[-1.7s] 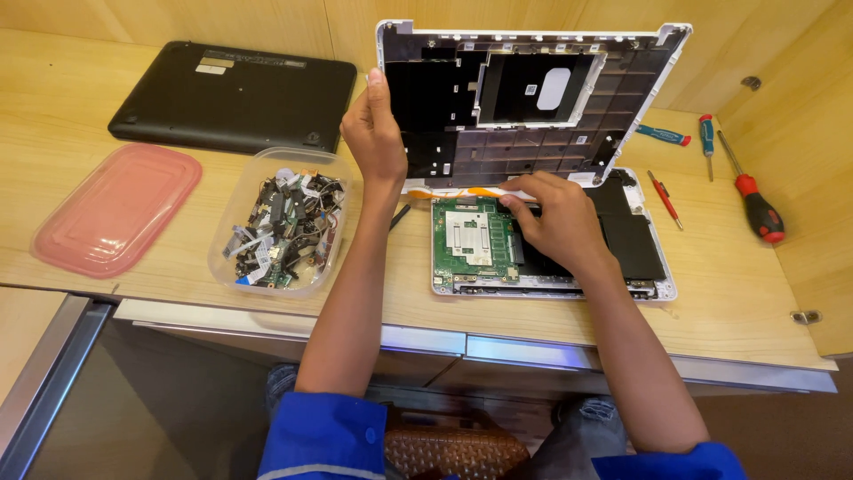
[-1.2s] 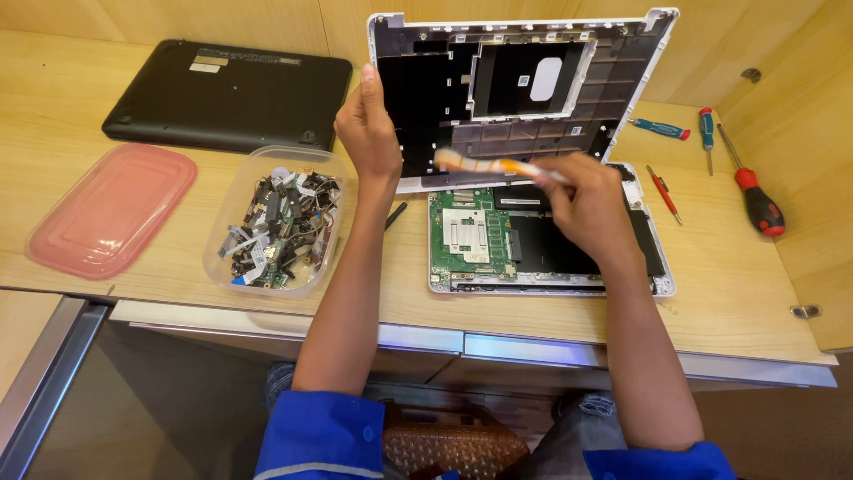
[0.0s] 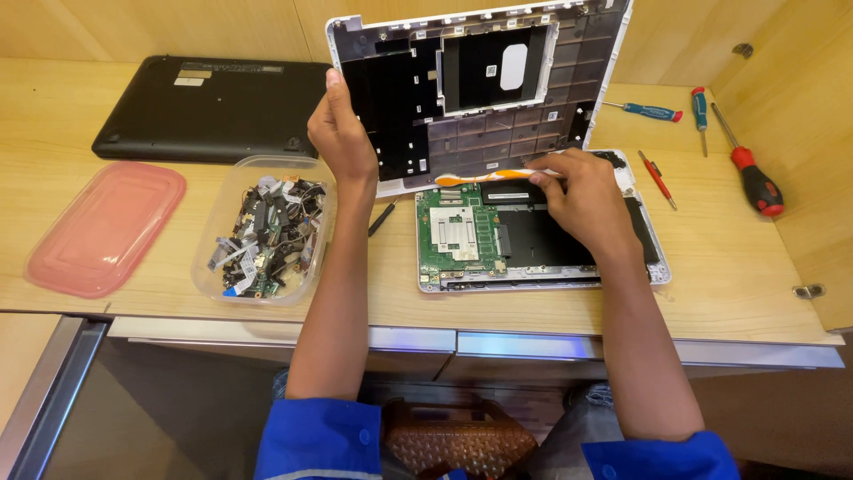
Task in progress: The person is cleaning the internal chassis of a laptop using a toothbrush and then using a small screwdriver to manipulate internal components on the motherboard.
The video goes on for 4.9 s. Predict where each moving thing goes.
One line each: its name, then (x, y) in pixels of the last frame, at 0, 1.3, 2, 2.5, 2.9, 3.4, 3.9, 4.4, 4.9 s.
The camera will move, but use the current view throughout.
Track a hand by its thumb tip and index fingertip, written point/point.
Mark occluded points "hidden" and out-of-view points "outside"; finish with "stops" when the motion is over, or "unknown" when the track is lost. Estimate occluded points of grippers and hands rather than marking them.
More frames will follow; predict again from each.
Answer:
orange and white toothbrush: (504, 175) (495, 167) (497, 165) (505, 140) (483, 184) (442, 193) (445, 189) (439, 196) (442, 195)
right hand: (537, 174)/(529, 168) (528, 162)/(521, 151) (530, 166)/(523, 158) (539, 150)/(533, 140) (515, 183)/(508, 179) (470, 192)/(464, 186) (477, 192)/(474, 192) (471, 198)/(469, 199) (474, 196)/(469, 199)

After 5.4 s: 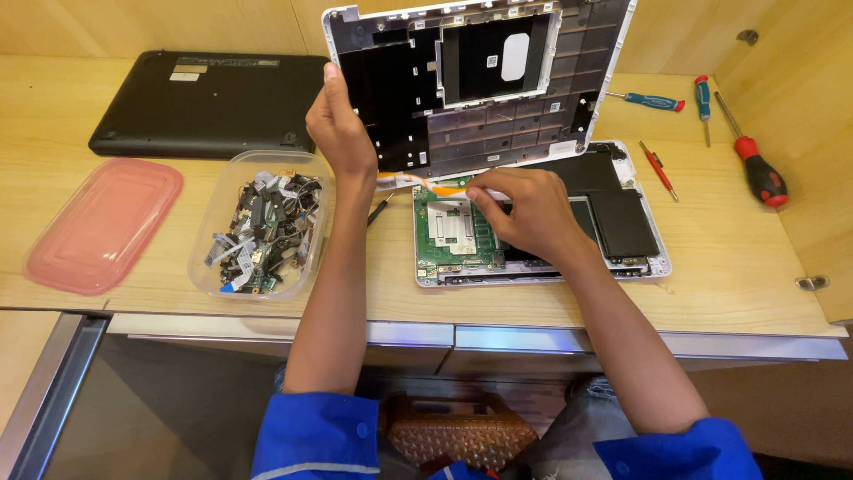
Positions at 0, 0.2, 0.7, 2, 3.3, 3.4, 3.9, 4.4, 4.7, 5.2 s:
orange and white toothbrush: (440, 189) (440, 184) (438, 191) (452, 192) hidden hidden (633, 61) (608, 84) (560, 89) (500, 111)
left hand: (328, 71)/(340, 124) (329, 73)/(339, 126) (330, 72)/(338, 126) (329, 71)/(341, 124) (336, 76)/(342, 123) (335, 72)/(340, 122) (373, 62)/(375, 97) (355, 72)/(365, 100) (360, 74)/(372, 99) (369, 75)/(378, 104)
right hand: (472, 190)/(470, 192) (473, 188)/(472, 189) (469, 193)/(466, 191) (488, 188)/(490, 196) outside (822, 441)/(814, 463) (633, 107)/(644, 104) (589, 140)/(595, 123) (547, 147)/(552, 123) (507, 167)/(510, 136)

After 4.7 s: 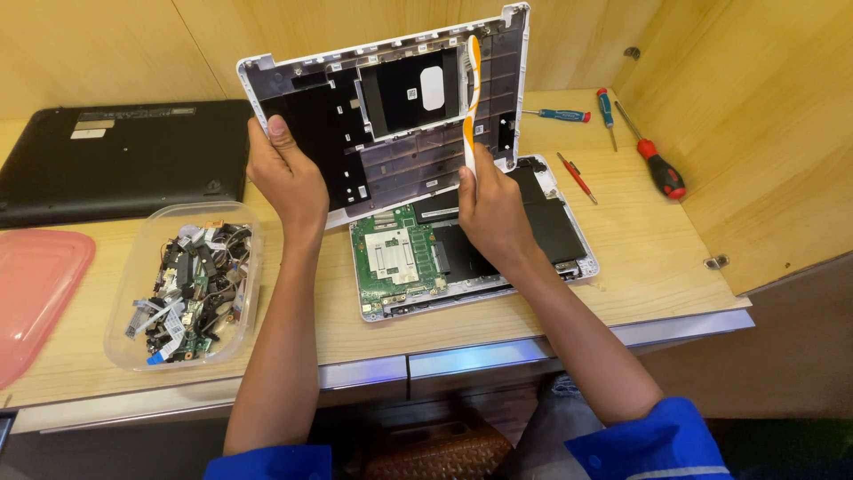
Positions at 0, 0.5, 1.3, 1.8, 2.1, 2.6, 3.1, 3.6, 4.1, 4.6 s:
white laptop bottom cover: (395, 116) (399, 115) (394, 114) (384, 114) (372, 111) (373, 110) stops
orange and white toothbrush: (469, 117) (416, 143) (452, 128) (444, 145) (448, 148) (457, 154) (449, 162) (448, 167) (446, 163) (415, 184)
left hand: (270, 122)/(288, 143) (279, 122)/(295, 148) (277, 121)/(297, 151) (268, 123)/(287, 149) (251, 124)/(274, 150) stops
right hand: (466, 172)/(468, 149) (431, 194)/(430, 165) (464, 175)/(464, 149) (455, 186)/(454, 161) (463, 189)/(457, 165) (475, 193)/(470, 171) (470, 201)/(460, 181) (467, 208)/(459, 188) (468, 204)/(462, 185) (441, 225)/(434, 202)

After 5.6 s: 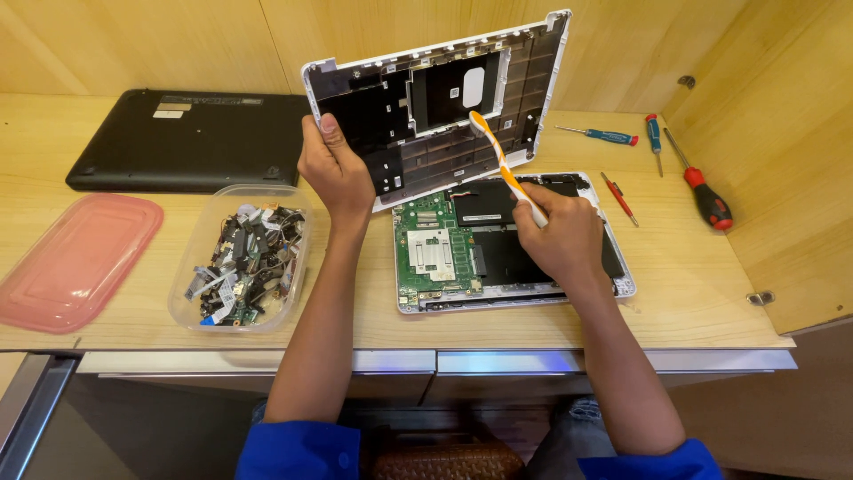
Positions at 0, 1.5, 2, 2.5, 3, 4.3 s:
orange and white toothbrush: (505, 168) (501, 174) (486, 182) (472, 186) (478, 189) (493, 176)
left hand: (321, 120)/(340, 140) (332, 125)/(350, 141) (330, 127)/(347, 140) (334, 124)/(349, 142) stops
right hand: (522, 210)/(516, 190) (524, 215)/(512, 204) (505, 223)/(500, 210) (492, 229)/(490, 210) (500, 226)/(498, 211) (510, 219)/(506, 212)

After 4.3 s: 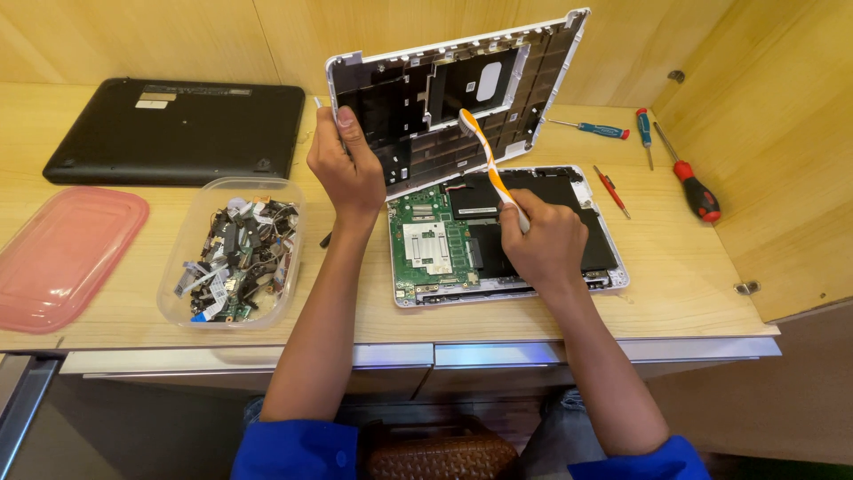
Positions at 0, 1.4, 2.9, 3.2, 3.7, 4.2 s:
orange and white toothbrush: (493, 169) (521, 161) (472, 184) (483, 180) (470, 161) (470, 158)
right hand: (511, 213)/(506, 205) (529, 202)/(527, 196) (496, 221)/(491, 210) (509, 214)/(502, 209) (487, 201)/(482, 178) (487, 199)/(480, 176)

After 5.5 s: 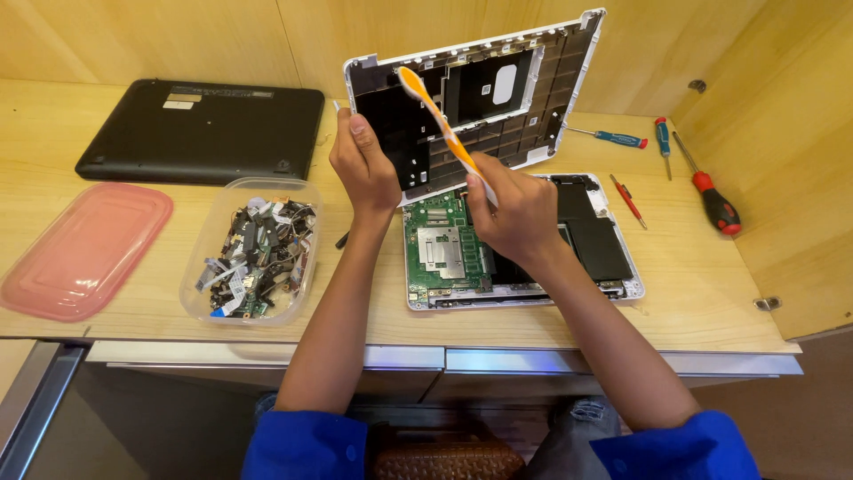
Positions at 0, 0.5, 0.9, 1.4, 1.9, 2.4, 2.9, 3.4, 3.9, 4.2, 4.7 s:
white laptop bottom cover: (471, 108) (466, 105) (480, 107) (462, 108) (465, 107) (459, 107) (449, 107) (450, 106) (446, 109) (474, 113) (479, 105)
orange and white toothbrush: (452, 139) (435, 135) (419, 135) (425, 184) (446, 187) (440, 180) (476, 181) (474, 182) (654, 101) (612, 114) (665, 109)
left hand: (353, 123)/(374, 136) (343, 124)/(371, 133) (364, 125)/(384, 135) (334, 125)/(364, 130) (354, 106)/(357, 142) (343, 107)/(352, 140) (324, 104)/(334, 138) (328, 102)/(339, 135) (324, 103)/(339, 137) (340, 104)/(359, 131) (349, 100)/(329, 41)
right hand: (474, 179)/(465, 165) (454, 172)/(448, 156) (437, 170)/(432, 152) (447, 198)/(452, 196) (475, 190)/(458, 182) (481, 181)/(458, 173) (512, 175)/(491, 174) (509, 179)/(488, 177) (649, 126)/(638, 128) (618, 118)/(591, 141) (602, 140)/(632, 124)

